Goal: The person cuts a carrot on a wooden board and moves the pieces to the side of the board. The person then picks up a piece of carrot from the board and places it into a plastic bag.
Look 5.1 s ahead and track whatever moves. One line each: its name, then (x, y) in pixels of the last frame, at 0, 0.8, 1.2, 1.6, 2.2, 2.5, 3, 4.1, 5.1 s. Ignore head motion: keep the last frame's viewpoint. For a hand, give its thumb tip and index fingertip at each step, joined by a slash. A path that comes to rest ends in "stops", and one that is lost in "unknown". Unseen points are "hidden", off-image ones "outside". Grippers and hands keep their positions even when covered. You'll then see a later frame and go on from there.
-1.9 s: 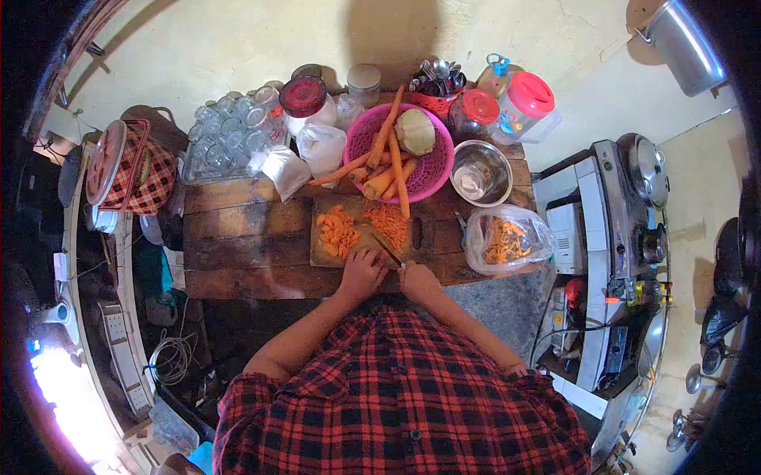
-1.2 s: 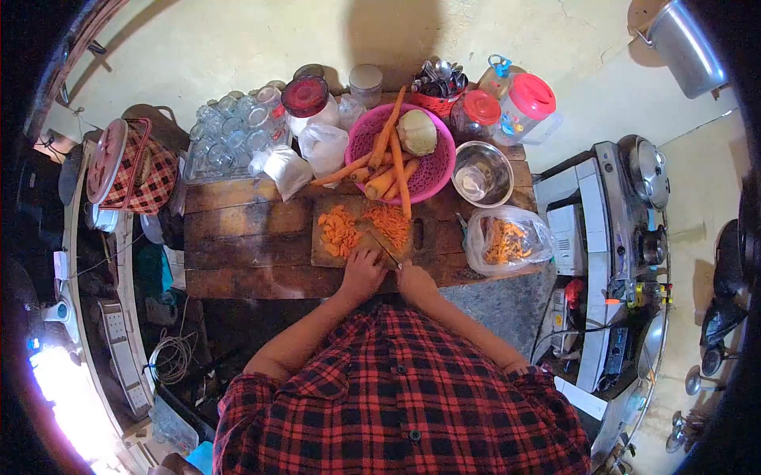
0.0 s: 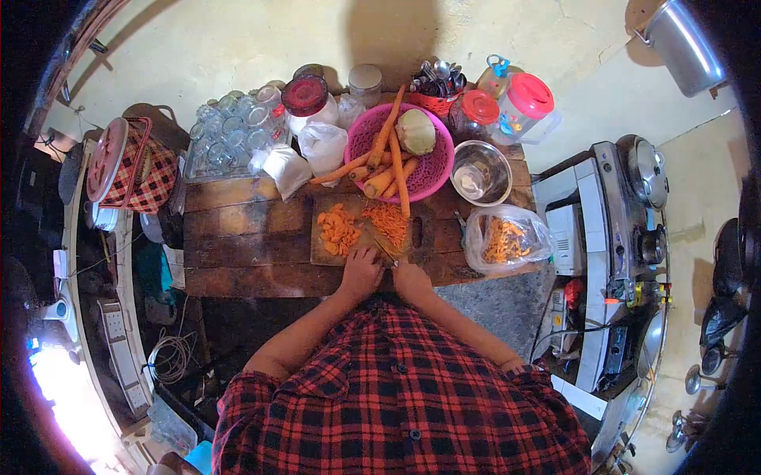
kitchen knife: (383, 247) (383, 245) (381, 244) (380, 243) (407, 258) (417, 260) (407, 250) (391, 257) (388, 256)
left hand: (382, 270)/(380, 258) (382, 268)/(381, 255) (380, 271)/(382, 260) (381, 276)/(378, 259) (404, 277)/(406, 250) (393, 260)/(390, 232) (360, 233)/(356, 227) (376, 254)/(371, 246) (374, 253)/(369, 246)
right hand: (393, 268)/(403, 267) (394, 266)/(403, 266) (390, 267)/(400, 267) (391, 270)/(401, 263) (410, 267)/(419, 260) (436, 279)/(446, 274) (417, 264)/(425, 261) (404, 273)/(412, 272) (397, 276)/(406, 273)

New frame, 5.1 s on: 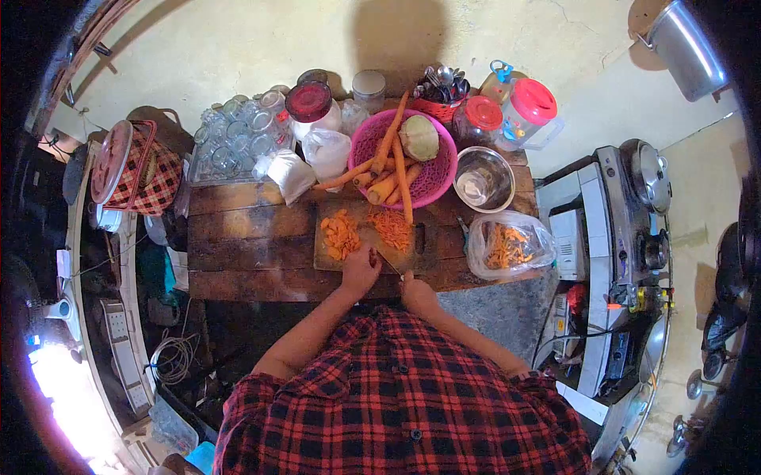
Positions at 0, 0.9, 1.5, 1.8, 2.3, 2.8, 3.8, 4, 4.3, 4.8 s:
kitchen knife: (391, 262) (382, 257) (382, 252) (380, 251) (398, 260) (399, 259) (390, 257) stops
left hand: (378, 259)/(372, 253) (376, 258)/(370, 253) (376, 260)/(371, 255) (377, 260)/(371, 254) (391, 267)/(389, 256) (361, 247)/(358, 241) (376, 272)/(379, 263) stops

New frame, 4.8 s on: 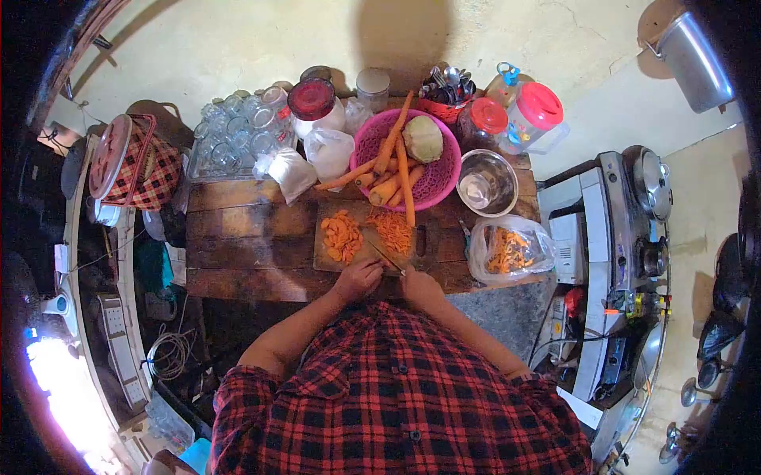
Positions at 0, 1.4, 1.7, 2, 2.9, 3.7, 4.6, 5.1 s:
kitchen knife: (389, 259) (387, 257) (387, 259) (389, 254) (383, 254) (381, 253) (397, 277) (400, 274)
left hand: (377, 278)/(380, 269) (377, 278)/(380, 269) (377, 278)/(380, 269) (377, 277)/(381, 268) (377, 278)/(380, 269) (376, 279)/(380, 270) (362, 254)/(361, 223) (385, 275)/(382, 226)

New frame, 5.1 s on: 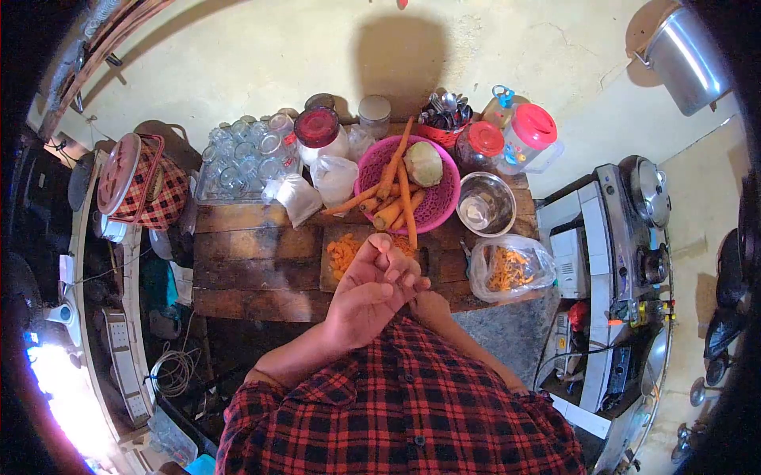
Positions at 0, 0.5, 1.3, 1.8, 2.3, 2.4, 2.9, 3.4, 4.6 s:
kitchen knife: (404, 294) (406, 290) (399, 283) (415, 282) (410, 280) (410, 281) (403, 283) (398, 282) (392, 279)
left hand: (390, 291)/(387, 247) (363, 268)/(354, 254) (386, 297)/(387, 281) (381, 289)/(382, 274) (365, 267)/(364, 258) (365, 266)/(363, 258) (385, 297)/(388, 292) (386, 288)/(388, 282) (386, 287)/(388, 282)
right hand: (407, 297)/(417, 294) (414, 301)/(424, 298) (411, 300)/(420, 298) (423, 295)/(433, 291) (418, 291)/(426, 287) (419, 291)/(427, 287) (415, 300)/(424, 298) (409, 299)/(419, 299) (404, 299)/(413, 296)

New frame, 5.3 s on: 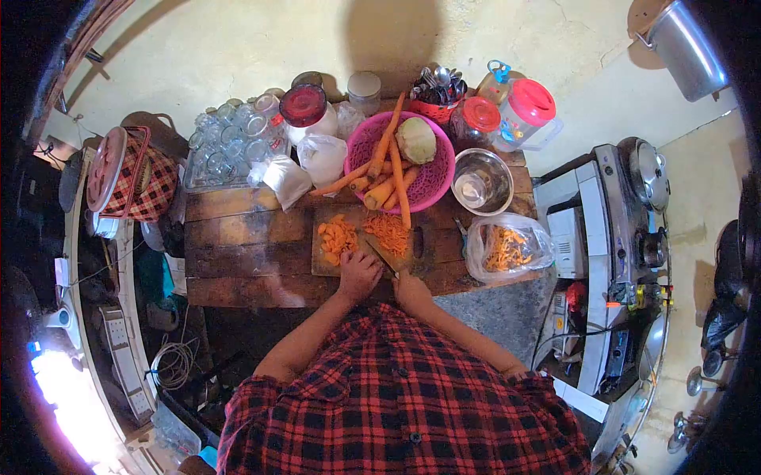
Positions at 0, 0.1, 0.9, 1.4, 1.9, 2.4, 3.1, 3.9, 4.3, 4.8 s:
kitchen knife: (383, 258) (384, 260) (402, 255) (392, 262) (387, 260) (384, 255) (388, 263) (397, 261) stops
left hand: (379, 270)/(379, 264) (379, 271)/(379, 265) (365, 235)/(364, 232) (377, 270)/(382, 263) (374, 268)/(379, 260) (378, 268)/(379, 261) (378, 268)/(378, 261) (350, 243)/(345, 232) (357, 245)/(355, 238) (369, 272)/(374, 263)
right hand: (394, 278)/(403, 276) (394, 282)/(404, 279) (410, 277)/(419, 277) (403, 282)/(412, 281) (400, 283)/(411, 281) (396, 282)/(405, 279) (397, 283)/(408, 281) (405, 280)/(414, 278) stops

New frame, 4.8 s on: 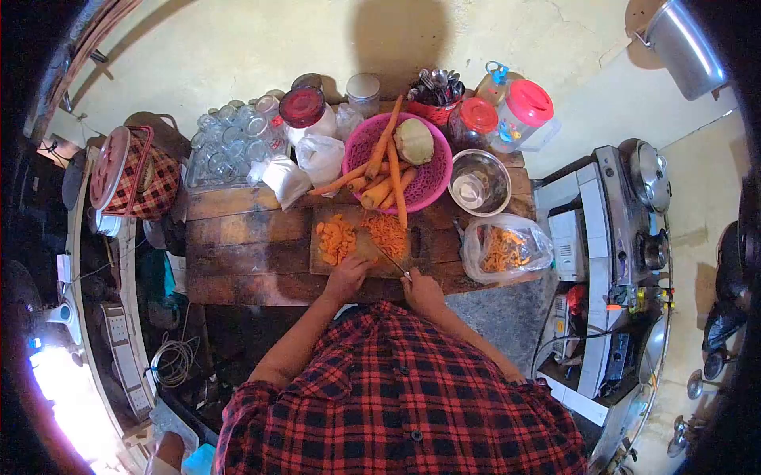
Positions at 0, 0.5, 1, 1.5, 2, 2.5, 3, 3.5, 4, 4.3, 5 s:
kitchen knife: (394, 261) (374, 258) (396, 263) (389, 263) (386, 258) (390, 266) (386, 258) (383, 256) (387, 264) (383, 258) (379, 255)
left hand: (366, 271)/(371, 262) (353, 263)/(350, 256) (380, 274)/(385, 264) (378, 270)/(379, 263) stops
right hand: (405, 279)/(414, 278) (382, 287)/(391, 282) (407, 284)/(415, 281) (403, 285)/(411, 282) (398, 280)/(407, 276) (402, 288)/(410, 284) (396, 284)/(406, 279) (393, 278)/(403, 275) (395, 284)/(405, 281) (392, 278)/(403, 274) (389, 277)/(400, 273)

